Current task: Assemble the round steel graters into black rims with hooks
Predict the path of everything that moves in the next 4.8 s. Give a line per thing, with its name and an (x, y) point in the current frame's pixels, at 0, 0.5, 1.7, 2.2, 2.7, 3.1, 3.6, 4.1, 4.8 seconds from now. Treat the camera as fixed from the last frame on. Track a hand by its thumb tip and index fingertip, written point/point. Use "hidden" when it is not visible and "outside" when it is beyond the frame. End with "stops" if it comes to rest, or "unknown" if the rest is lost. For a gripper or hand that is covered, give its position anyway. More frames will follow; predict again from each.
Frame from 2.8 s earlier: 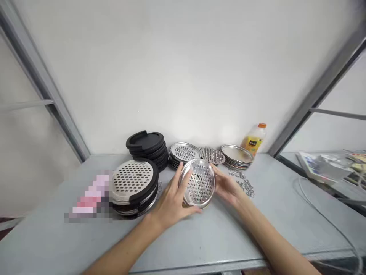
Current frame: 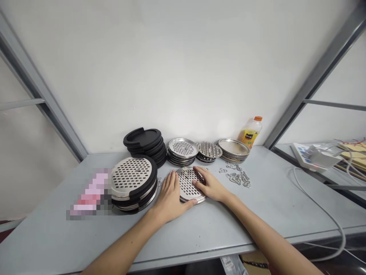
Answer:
round perforated steel grater with red and green underside: (192, 185) (192, 185) (192, 167) (196, 182) (202, 167) (199, 176) (196, 181) (187, 186) (185, 186)
left hand: (195, 201)/(179, 174) (196, 205)/(187, 176) (178, 171)/(180, 167) (188, 179)/(189, 181) (189, 180)/(188, 169) (188, 187)/(193, 170) (193, 201)/(195, 177) (195, 214)/(197, 183) (192, 195)/(180, 173)
right hand: (193, 181)/(191, 166) (193, 180)/(191, 168) (204, 179)/(193, 177) (208, 169)/(199, 167) (216, 167)/(206, 159) (203, 183)/(196, 175) (207, 177)/(197, 167) (204, 181)/(193, 173) (188, 187)/(184, 171)

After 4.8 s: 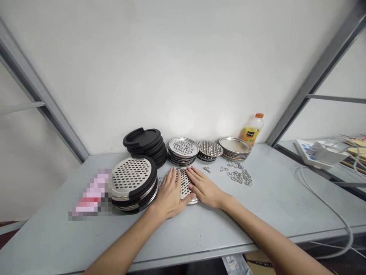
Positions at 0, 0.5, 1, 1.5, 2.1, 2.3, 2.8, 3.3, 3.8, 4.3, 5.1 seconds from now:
round perforated steel grater with red and green underside: (185, 186) (189, 187) (190, 186) (201, 184) (202, 185) (202, 185) (202, 185) (202, 185) (202, 185) (204, 177) (204, 178)
round black plastic rim: (142, 138) (142, 138) (142, 138) (142, 138) (142, 138) (142, 138) (143, 138) (138, 139) (115, 141) (193, 214) (186, 187)
left hand: (193, 195)/(181, 173) (196, 195)/(185, 173) (200, 199)/(186, 173) (211, 196)/(195, 172) (194, 173)/(193, 155) (143, 140)/(143, 129) (136, 149)/(137, 146) (133, 149)/(135, 144) (106, 157)/(111, 146) (169, 238)/(197, 235) (193, 202)/(188, 173)
right hand: (188, 187)/(184, 171) (193, 188)/(189, 169) (192, 189)/(189, 171) (203, 181)/(197, 171) (205, 178)/(199, 171) (205, 178)/(199, 171) (205, 177)/(199, 171) (206, 177)/(199, 171) (206, 208)/(196, 180) (208, 190)/(199, 174) (206, 195)/(197, 181)

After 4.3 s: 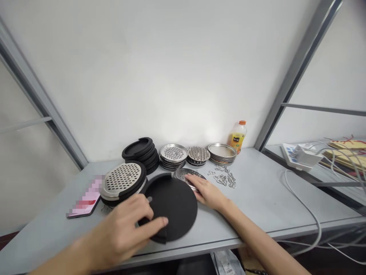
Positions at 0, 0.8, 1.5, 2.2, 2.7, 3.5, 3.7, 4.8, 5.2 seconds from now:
round perforated steel grater with red and green underside: (189, 180) (189, 180) (184, 187) (184, 187) (185, 187) (185, 186) (186, 188) (185, 187) (181, 187)
round black plastic rim: (169, 208) (173, 189) (180, 190) (183, 189) (184, 189) (184, 188) (185, 190) (184, 189) (180, 189)
left hand: (147, 227)/(168, 222) (178, 202)/(175, 176) (175, 198)/(177, 188) (179, 199)/(171, 173) (179, 202)/(171, 175) stops
right hand: (191, 191)/(184, 177) (190, 195)/(183, 183) (192, 182)/(190, 175) (193, 188)/(190, 171) (190, 202)/(187, 176) (194, 205)/(189, 174) (197, 206)/(190, 172) (196, 202)/(191, 173) (192, 203)/(189, 179)

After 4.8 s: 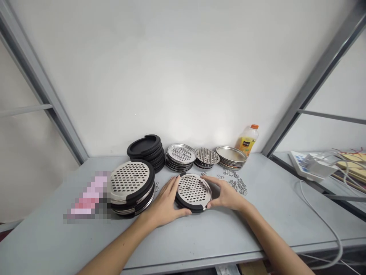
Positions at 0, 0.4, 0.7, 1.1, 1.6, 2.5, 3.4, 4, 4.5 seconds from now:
round perforated steel grater with red and green underside: (193, 191) (190, 191) (195, 183) (197, 188) (194, 187) (193, 185) (193, 185) (193, 182) hidden
round black plastic rim: (193, 193) (189, 193) (191, 188) (194, 192) (193, 190) (193, 188) (193, 188) (194, 186) (193, 195)
right hand: (207, 209)/(201, 176) (204, 210)/(198, 183) (204, 191)/(203, 172) (206, 190)/(203, 183) (207, 189)/(202, 180) (205, 190)/(200, 178) (206, 189)/(200, 180) (206, 181)/(201, 169) (202, 184)/(198, 176)

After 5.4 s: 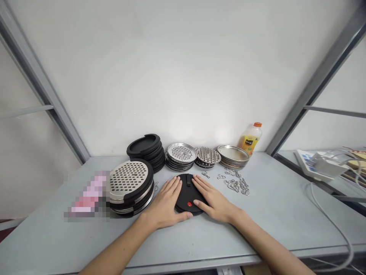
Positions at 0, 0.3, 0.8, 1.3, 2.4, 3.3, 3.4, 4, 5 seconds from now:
small metal hook: (205, 175) (205, 175) (205, 175) (205, 175) (205, 175) (205, 176) (204, 177) (205, 176) (188, 176)
left hand: (190, 216)/(184, 181) (190, 217)/(188, 184) (186, 211)/(193, 193) (190, 221)/(189, 189) (191, 218)/(185, 183) (191, 216)/(185, 183) (191, 216)/(185, 183) (193, 196)/(186, 185) (188, 183)/(189, 186)
right hand: (196, 203)/(191, 179) (196, 202)/(191, 180) (199, 190)/(192, 184) (199, 194)/(192, 179) (196, 203)/(190, 180) (208, 180)/(203, 177) (207, 180)/(203, 179) (206, 177)/(205, 178) (192, 174)/(191, 175)

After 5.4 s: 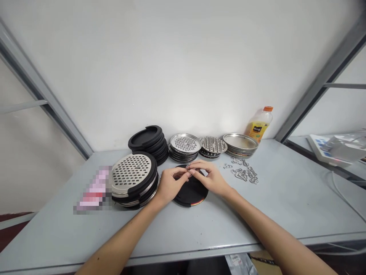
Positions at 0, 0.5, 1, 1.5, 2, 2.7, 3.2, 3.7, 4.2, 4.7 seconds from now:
round black plastic rim: (189, 186) (189, 186) (189, 185) (194, 197) (193, 187) (193, 189) stops
small metal hook: (189, 170) (193, 166) (201, 154) (199, 159) (198, 160) (187, 169) stops
left hand: (191, 172)/(192, 174) (191, 178)/(192, 168) (199, 184)/(190, 173) (194, 210)/(194, 183) (204, 192)/(190, 176) (187, 174)/(188, 166) (183, 172)/(187, 167) (183, 169)/(188, 166) (188, 174)/(186, 166) (190, 176)/(188, 168)
right hand: (191, 170)/(187, 168) (196, 162)/(193, 164) (204, 157)/(199, 152) (201, 159)/(196, 158) (200, 161)/(195, 158) (192, 169)/(188, 167) (192, 166)/(187, 166) (192, 170)/(185, 168) stops

